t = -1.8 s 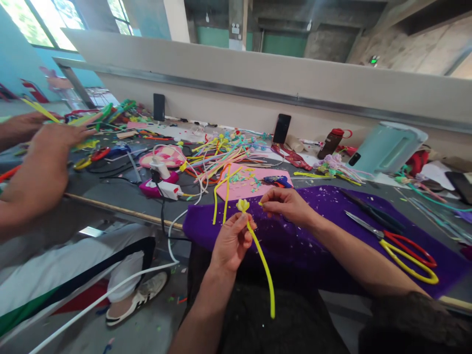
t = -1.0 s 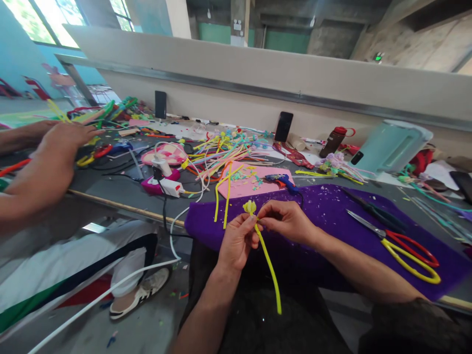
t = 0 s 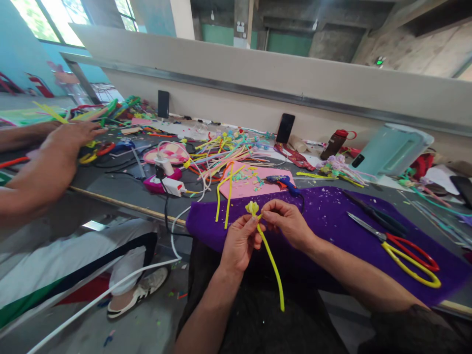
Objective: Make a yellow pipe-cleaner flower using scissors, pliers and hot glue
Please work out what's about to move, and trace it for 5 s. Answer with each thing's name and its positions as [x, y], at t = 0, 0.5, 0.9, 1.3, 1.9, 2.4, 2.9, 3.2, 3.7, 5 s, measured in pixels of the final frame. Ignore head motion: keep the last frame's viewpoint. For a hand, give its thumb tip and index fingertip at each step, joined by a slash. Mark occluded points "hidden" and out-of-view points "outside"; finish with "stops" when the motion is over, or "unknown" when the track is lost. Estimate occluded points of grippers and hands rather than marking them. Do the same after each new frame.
yellow pipe-cleaner flower with long stem: [263, 236] [260, 241] [259, 243] [259, 244] [258, 245] [256, 245] [256, 246] [256, 247] [255, 247] [263, 230]
left hand: [259, 219]/[257, 222] [261, 223]/[261, 227] [261, 224]/[261, 227] [260, 223]/[259, 227] [261, 223]/[259, 228] [264, 227]/[265, 232] [264, 227]/[265, 234] [265, 228]/[266, 235] [266, 229]/[266, 236] [265, 232]/[261, 234]
right hand: [263, 215]/[264, 216] [266, 221]/[265, 227] [265, 224]/[267, 227] [266, 221]/[264, 226] [269, 225]/[263, 226] [278, 214]/[273, 216] [274, 218]/[271, 220] [275, 218]/[271, 220] [273, 218]/[270, 221] [276, 236]/[273, 233]

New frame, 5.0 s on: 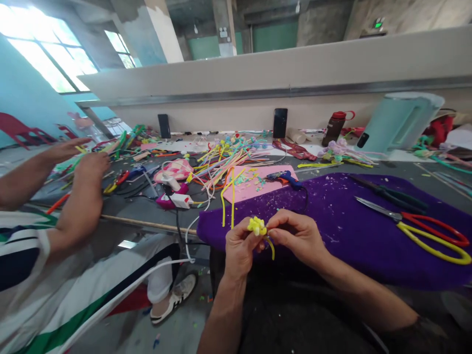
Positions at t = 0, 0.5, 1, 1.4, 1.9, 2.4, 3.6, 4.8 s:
yellow pipe-cleaner flower with long stem: [260, 230] [264, 229] [266, 229] [266, 228] [265, 227] [258, 229] [248, 232] [247, 234]
left hand: [262, 231]/[261, 234] [264, 230]/[263, 233] [267, 230]/[266, 232] [266, 232]/[267, 232] [264, 229]/[264, 230] [256, 222]/[255, 223] [245, 217]/[245, 222] [244, 220]/[244, 225]
right hand: [270, 234]/[268, 232] [271, 236]/[271, 235] [273, 233]/[273, 235] [275, 230]/[275, 235] [275, 229]/[275, 233] [260, 237]/[259, 241] [270, 187]/[269, 190] [247, 188]/[246, 182]

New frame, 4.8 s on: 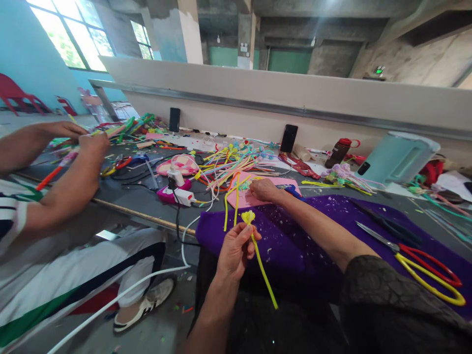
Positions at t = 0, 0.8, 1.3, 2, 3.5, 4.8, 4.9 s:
yellow pipe-cleaner flower with long stem: [254, 242] [254, 243] [254, 244] [255, 243] [266, 240] stops
left hand: [254, 228]/[252, 233] [254, 228]/[251, 233] [253, 228]/[251, 232] [253, 227]/[252, 232] [265, 223]/[262, 228] stops
right hand: [252, 195]/[251, 189] [258, 185]/[258, 180] [256, 189]/[255, 183] [266, 194]/[261, 194] [274, 213]/[270, 211] [272, 226]/[271, 225] [272, 226]/[271, 225]

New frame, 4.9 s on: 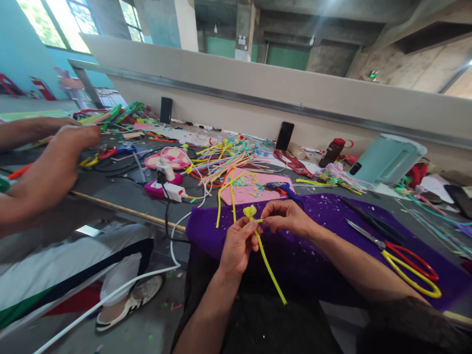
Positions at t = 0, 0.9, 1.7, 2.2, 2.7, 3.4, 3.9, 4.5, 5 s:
right hand: [265, 223]/[264, 223] [268, 220]/[264, 219] [263, 228]/[265, 226] [264, 225]/[263, 224] [264, 226]/[262, 226] [263, 226]/[265, 228] [264, 231]/[264, 232] [264, 226]/[264, 226] [270, 209]/[259, 213]

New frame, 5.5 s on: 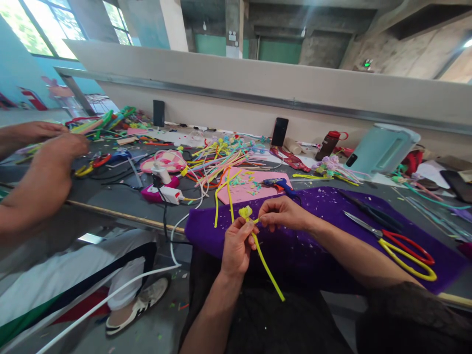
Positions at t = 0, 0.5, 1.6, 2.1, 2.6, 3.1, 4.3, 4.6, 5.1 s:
blue hot glue gun: [277, 183] [277, 183] [277, 183] [277, 183] [277, 183] [278, 184] [296, 170] [297, 161] [292, 164]
right hand: [261, 222]/[262, 222] [262, 221]/[260, 225] [261, 223]/[260, 225] [260, 226]/[259, 226] [260, 220]/[258, 223] [283, 188]/[288, 185] [300, 179]/[300, 172] [302, 172]/[301, 163] [298, 182]/[293, 178]

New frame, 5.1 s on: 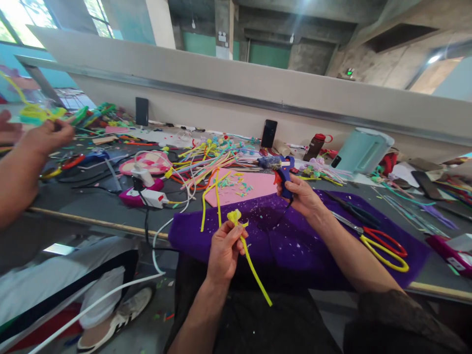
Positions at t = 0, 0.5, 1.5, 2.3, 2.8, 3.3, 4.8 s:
blue hot glue gun: [279, 166] [279, 181] [285, 236] [281, 237] [282, 239] [281, 239] [274, 184]
right hand: [285, 184]/[280, 180] [280, 200]/[277, 197] [286, 251]/[281, 232] [283, 254]/[279, 233] [283, 255]/[278, 235] [282, 255]/[276, 235] [277, 189]/[280, 193]

